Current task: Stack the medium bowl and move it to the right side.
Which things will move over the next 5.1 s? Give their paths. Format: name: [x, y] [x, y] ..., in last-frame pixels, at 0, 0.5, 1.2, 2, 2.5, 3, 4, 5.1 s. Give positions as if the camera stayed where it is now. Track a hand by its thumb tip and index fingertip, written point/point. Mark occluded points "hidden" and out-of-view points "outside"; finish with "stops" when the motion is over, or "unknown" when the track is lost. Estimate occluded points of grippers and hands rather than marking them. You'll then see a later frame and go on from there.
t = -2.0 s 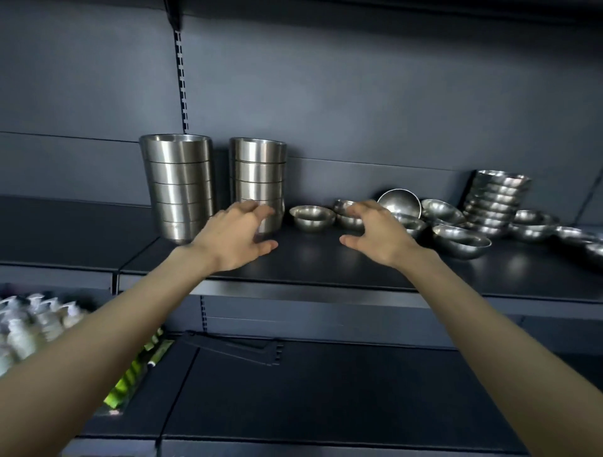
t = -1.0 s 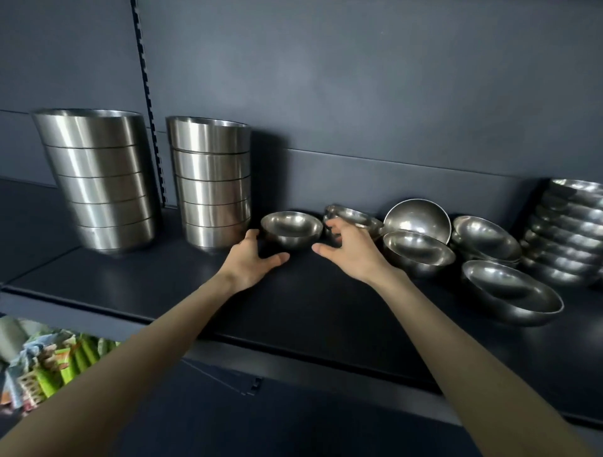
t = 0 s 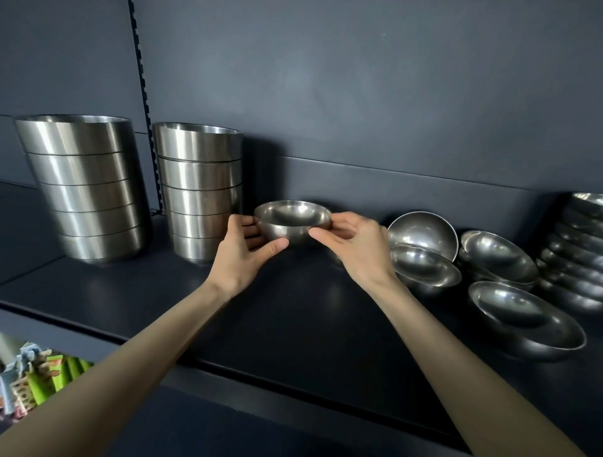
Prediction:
small steel bowl: [293, 219] [351, 204] [353, 220] [330, 229] [333, 230] [333, 230] [355, 203] [431, 231]
pair of small nested steel bowls: [350, 239] [350, 239] [349, 250] [326, 259] [329, 261] [329, 261] [347, 239] [414, 264]
left hand: [285, 240]/[258, 220] [340, 225]/[324, 203] [345, 249]/[326, 218] [319, 259]/[306, 230] [323, 263]/[311, 234] [324, 262]/[308, 233] [344, 252]/[330, 217] [423, 277]/[400, 241]
right hand: [311, 229]/[321, 220] [364, 217]/[374, 210] [364, 232]/[379, 225] [333, 244]/[361, 211] [341, 247]/[359, 216] [339, 248]/[360, 216] [363, 235]/[380, 205] [445, 265]/[457, 236]

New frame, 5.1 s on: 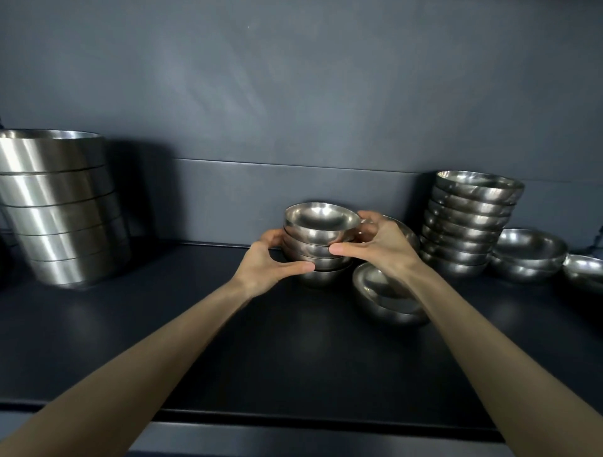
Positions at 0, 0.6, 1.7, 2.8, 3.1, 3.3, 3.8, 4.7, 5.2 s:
small steel bowl: [322, 221] [321, 224] [277, 264] [308, 197] [326, 183] [325, 186] [321, 195] [280, 215] [267, 221]
pair of small nested steel bowls: [318, 254] [318, 259] [271, 311] [303, 242] [320, 221] [320, 222] [317, 227] [277, 252] [264, 260]
small steel bowl: [319, 277] [319, 280] [279, 328] [308, 265] [322, 247] [320, 247] [317, 249] [284, 272] [276, 279]
small steel bowl: [306, 221] [306, 221] [306, 221] [306, 221] [306, 221] [306, 221] [314, 260] [271, 291] [257, 299]
left hand: [312, 267]/[294, 235] [309, 273]/[293, 241] [257, 335]/[240, 278] [287, 267]/[267, 221] [310, 242]/[290, 205] [312, 241]/[293, 207] [309, 244]/[295, 217] [260, 272]/[251, 237] [249, 283]/[239, 243]
right hand: [330, 252]/[344, 223] [329, 259]/[343, 232] [282, 312]/[303, 266] [318, 246]/[344, 215] [334, 224]/[357, 197] [335, 224]/[353, 201] [323, 228]/[344, 207] [284, 251]/[308, 230] [273, 261]/[296, 237]

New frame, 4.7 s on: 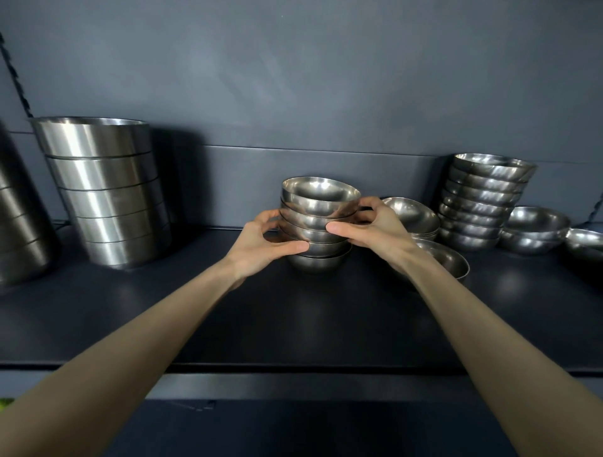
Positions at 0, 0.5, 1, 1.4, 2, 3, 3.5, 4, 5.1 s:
small steel bowl: [320, 195] [310, 200] [311, 200] [311, 200] [351, 160] [424, 160] [418, 165] [366, 161] [323, 159]
pair of small nested steel bowls: [318, 229] [308, 236] [307, 236] [309, 236] [346, 197] [417, 189] [412, 193] [362, 189] [321, 182]
small steel bowl: [318, 250] [308, 257] [307, 256] [308, 256] [343, 220] [415, 209] [410, 212] [360, 208] [320, 202]
small steel bowl: [318, 264] [308, 270] [306, 271] [308, 271] [342, 238] [418, 222] [411, 224] [362, 220] [321, 217]
pair of small nested steel bowls: [413, 218] [413, 218] [413, 218] [413, 218] [413, 218] [413, 218] [421, 227] [370, 230] [324, 231]
left hand: [305, 247]/[291, 217] [297, 256]/[280, 223] [296, 260]/[281, 222] [295, 265]/[283, 230] [331, 227]/[317, 194] [408, 212]/[390, 191] [399, 212]/[387, 189] [349, 211]/[339, 191] [310, 207]/[305, 195]
right hand: [327, 227]/[344, 209] [319, 236]/[335, 215] [317, 234]/[336, 211] [317, 243]/[337, 213] [357, 204]/[378, 180] [427, 193]/[445, 174] [420, 198]/[440, 178] [367, 192]/[383, 176] [328, 186]/[339, 177]

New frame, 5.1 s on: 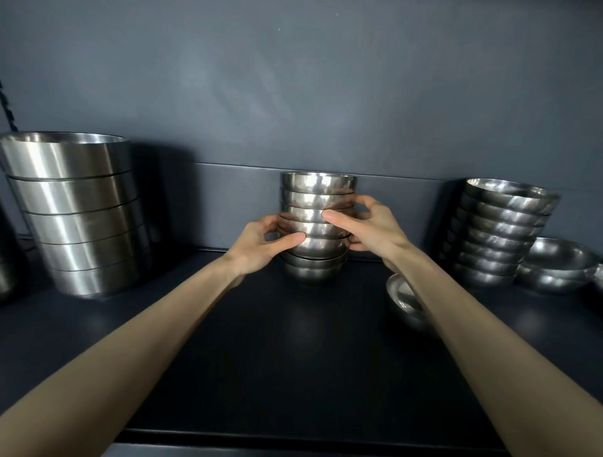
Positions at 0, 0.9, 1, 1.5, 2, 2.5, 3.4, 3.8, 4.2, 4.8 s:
left hand: [303, 235]/[298, 221] [301, 244]/[294, 220] [301, 242]/[294, 220] [301, 240]/[297, 230] [308, 255]/[294, 223] [311, 263]/[285, 228] [307, 266]/[295, 230] stops
right hand: [323, 213]/[337, 202] [324, 225]/[344, 192] [323, 225]/[343, 194] [322, 221]/[339, 199] [318, 221]/[338, 194] [320, 246]/[344, 201] [325, 236]/[340, 204] [328, 229]/[341, 211] stops

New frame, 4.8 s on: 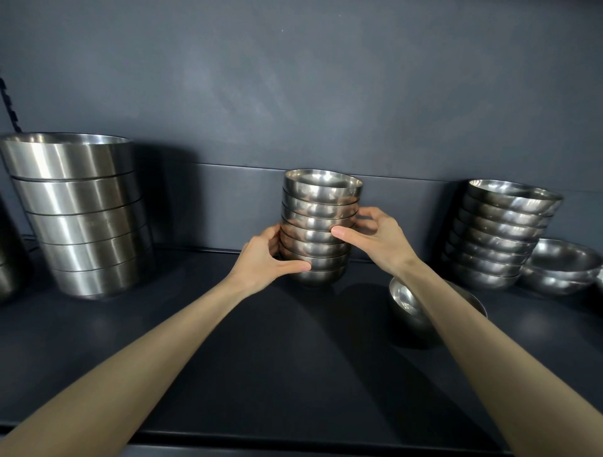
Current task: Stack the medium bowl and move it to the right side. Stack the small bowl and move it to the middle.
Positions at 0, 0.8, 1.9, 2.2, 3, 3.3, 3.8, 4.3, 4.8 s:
pair of small nested steel bowls: [319, 217] [318, 216] [311, 207] stops
small steel bowl: [316, 250] [315, 248] [309, 239] stops
pair of small nested steel bowls: [316, 269] [315, 268] [307, 260] stops
pair of medium nested steel bowls: [560, 266] [560, 266] [560, 266] [560, 266] [560, 266] [560, 266] [560, 266] [564, 269] [591, 293]
left hand: [311, 268]/[295, 231] [308, 269]/[296, 226] [291, 243]/[269, 210] [333, 225]/[320, 186] outside outside/[563, 276] [582, 297]/[518, 271] [572, 299]/[530, 282] [598, 320]/[558, 296]
right hand: [332, 229]/[346, 213] [332, 228]/[345, 210] [350, 230]/[371, 200] [427, 226]/[442, 185] outside outside [598, 271]/[598, 243] [597, 276]/[596, 260] outside

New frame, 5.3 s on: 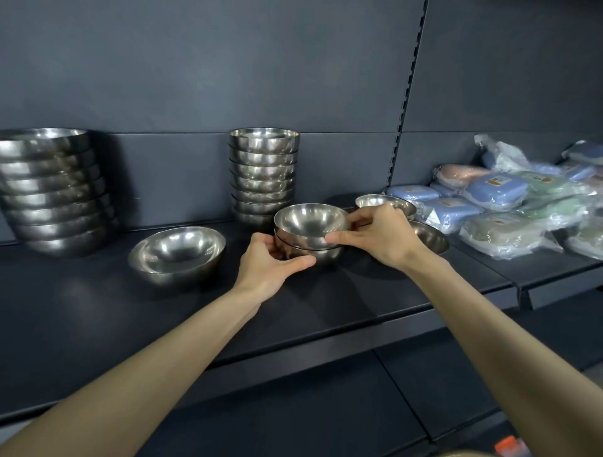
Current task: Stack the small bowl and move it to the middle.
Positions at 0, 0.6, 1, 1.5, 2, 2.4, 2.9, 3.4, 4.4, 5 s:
medium steel bowl: [177, 255] [177, 255] [177, 255] [177, 255] [177, 255] [176, 276] [174, 275] [172, 276] [177, 277] [248, 246]
pair of medium nested steel bowls: [311, 232] [309, 234] [234, 199] [149, 223] [167, 234] [166, 234] [164, 234] [163, 234] [171, 235] [247, 203]
left hand: [315, 258]/[282, 240] [310, 264]/[292, 238] [236, 240]/[190, 199] [142, 260]/[120, 227] [157, 271]/[142, 243] [156, 272]/[143, 241] [155, 271]/[144, 242] [155, 270]/[145, 236] [156, 283]/[146, 241] [234, 249]/[224, 205]
right hand: [323, 238]/[339, 227] [321, 244]/[333, 223] [247, 214]/[269, 178] [157, 235]/[178, 211] [165, 247]/[203, 221] [165, 246]/[191, 223] [161, 247]/[186, 222] [164, 247]/[183, 226] [172, 256]/[205, 224] [253, 223]/[280, 195]

